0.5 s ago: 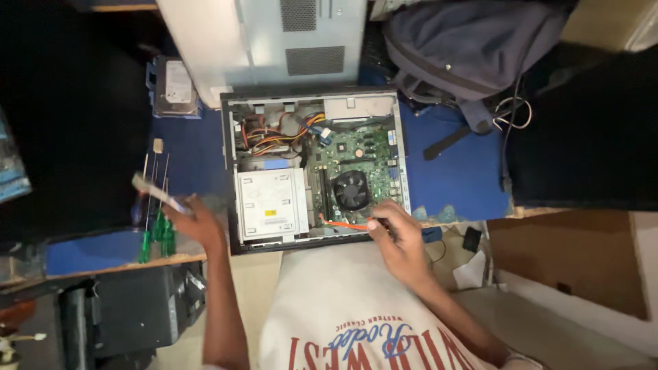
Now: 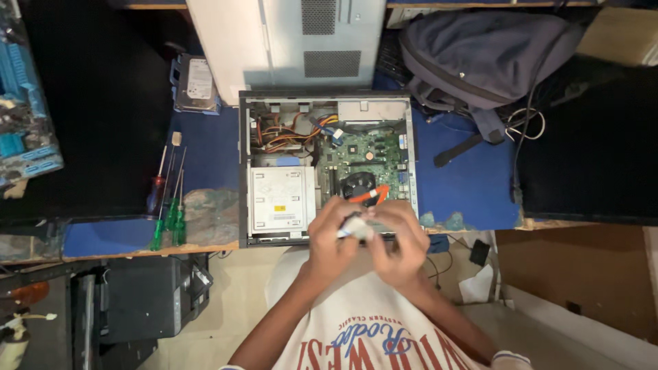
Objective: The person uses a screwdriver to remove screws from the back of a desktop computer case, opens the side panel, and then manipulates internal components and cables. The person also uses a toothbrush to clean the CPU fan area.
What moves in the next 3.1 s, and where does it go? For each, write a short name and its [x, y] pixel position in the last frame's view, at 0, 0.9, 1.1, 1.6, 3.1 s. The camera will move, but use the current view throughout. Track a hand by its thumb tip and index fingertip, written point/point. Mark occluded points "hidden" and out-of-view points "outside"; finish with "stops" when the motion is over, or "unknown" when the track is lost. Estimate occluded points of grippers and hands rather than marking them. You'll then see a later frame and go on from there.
white and blue toothbrush: [350, 229] [399, 198] [390, 220] [415, 229] [382, 204]
orange SATA cable: [370, 194] [275, 239] [284, 211] hidden [330, 225]
left hand: [360, 222]/[360, 211] [357, 209]/[353, 205] [352, 209]/[351, 203] [345, 214]/[348, 224] [395, 298]/[377, 300]
right hand: [368, 224]/[372, 212] [407, 214]/[402, 194] [402, 227]/[397, 204] [419, 232]/[414, 209] [370, 208]/[354, 194]

